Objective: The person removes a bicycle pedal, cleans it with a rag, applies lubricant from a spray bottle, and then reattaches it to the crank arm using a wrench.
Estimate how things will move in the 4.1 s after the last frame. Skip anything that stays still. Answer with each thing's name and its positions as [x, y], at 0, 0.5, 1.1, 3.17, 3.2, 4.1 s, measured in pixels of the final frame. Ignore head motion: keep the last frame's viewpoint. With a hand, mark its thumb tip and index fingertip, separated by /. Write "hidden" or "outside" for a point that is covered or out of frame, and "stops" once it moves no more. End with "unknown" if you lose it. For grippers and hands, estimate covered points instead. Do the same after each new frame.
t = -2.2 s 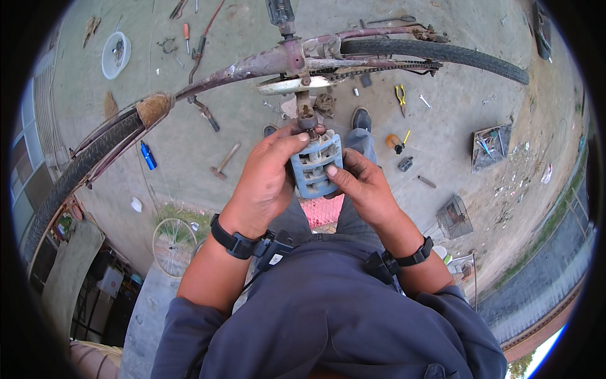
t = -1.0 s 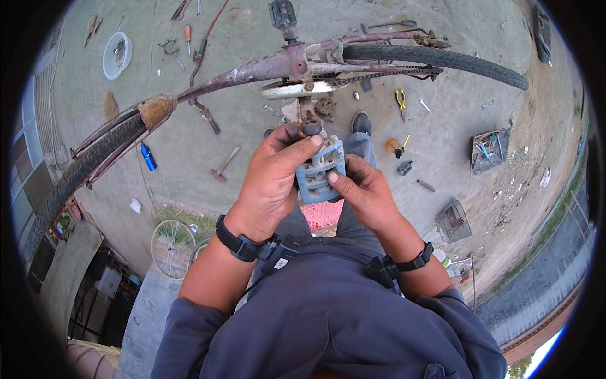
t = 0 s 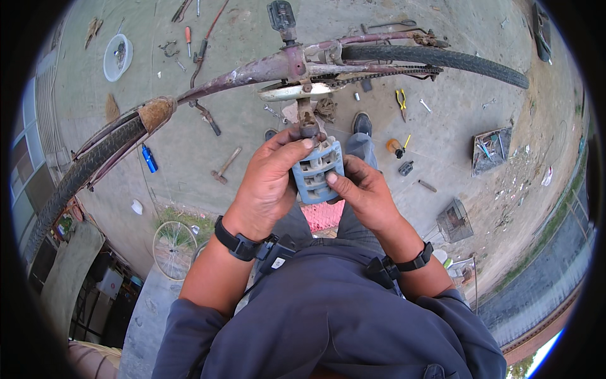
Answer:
light blue bicycle pedal: [318, 171] [318, 170] [319, 171] [319, 170] [319, 170] [353, 162]
left hand: [308, 139]/[319, 132] [309, 140]/[321, 133] [308, 138]/[318, 130] [256, 142]/[279, 143] [254, 142]/[277, 143] [229, 120]/[245, 115]
right hand: [331, 177]/[323, 162] [331, 178]/[324, 160] [330, 178]/[323, 163] [351, 162]/[324, 160] [356, 160]/[326, 159] [342, 104]/[337, 107]

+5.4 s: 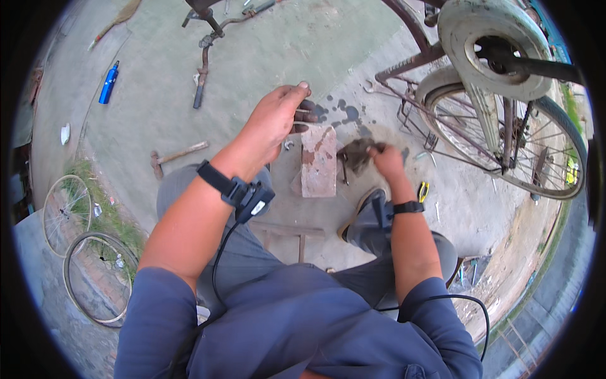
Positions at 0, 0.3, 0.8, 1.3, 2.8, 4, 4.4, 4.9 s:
dirty gray-brown rag: [357, 153] [361, 101] [307, 94] [346, 106] [341, 121] stops
dark open-ended wrench: [345, 172] [345, 172] [345, 172] [345, 172] [361, 179] [382, 137] [357, 189] [441, 73]
left hand: [304, 83]/[312, 96] [327, 91]/[314, 78] [296, 70]/[317, 68] [320, 99]/[328, 94] [163, 84]/[168, 71] [209, 71]/[217, 64] [307, 168]/[339, 177] [326, 7]/[357, 33]
right hand: [368, 149]/[376, 148] [386, 122]/[388, 107] [297, 86]/[300, 61] [348, 70]/[335, 66] [362, 164]/[368, 162] [389, 126]/[395, 129] [375, 175]/[390, 174] [531, 213]/[513, 148]

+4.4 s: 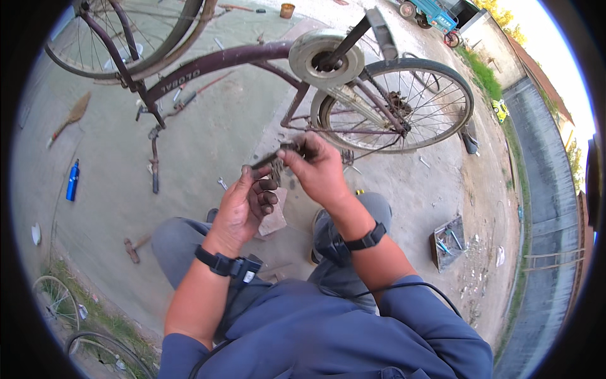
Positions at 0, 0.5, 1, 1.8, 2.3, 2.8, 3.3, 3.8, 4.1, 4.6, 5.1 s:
light blue bicycle pedal: [382, 34] [382, 34] [378, 34] [381, 32] [367, 29] [372, 29] [374, 31] [382, 36] [372, 32] [378, 32] [367, 31]
dark open-ended wrench: [272, 157] [267, 80] outside outside outside outside [333, 11] outside [485, 4] [326, 8] hidden
left hand: [246, 168]/[268, 173] [232, 79]/[244, 85] outside outside outside outside [294, 12]/[320, 23] outside outside [275, 6]/[300, 16] [304, 50]/[320, 59]
right hand: [283, 154]/[291, 151] [364, 107]/[342, 94] [391, 51]/[354, 51] [379, 48]/[353, 57] [363, 49]/[340, 57] [371, 50]/[344, 58] [373, 51]/[347, 58] [379, 52]/[355, 56] [370, 48]/[346, 55] [377, 50]/[350, 54] [368, 49]/[340, 45]

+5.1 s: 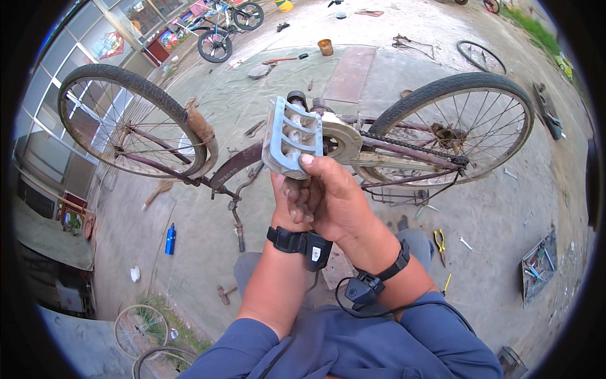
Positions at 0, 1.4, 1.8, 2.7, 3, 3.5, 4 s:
light blue bicycle pedal: [293, 137] [290, 139] [291, 140] [301, 138] [298, 138] [316, 137] [327, 133]
dark open-ended wrench: hidden [256, 132] [243, 119] [221, 98] [246, 116] [252, 110] [229, 164]
left hand: [287, 148]/[304, 152] [242, 129]/[268, 125] [228, 114]/[248, 119] [202, 84]/[214, 100] [232, 108]/[246, 120] [249, 100]/[259, 111] [217, 156]/[225, 162]
right hand: [306, 156]/[287, 156] [300, 146]/[283, 158] [298, 147]/[283, 155] [308, 146]/[288, 153] [305, 145]/[287, 153] [320, 141]/[304, 149] [337, 133]/[324, 155]

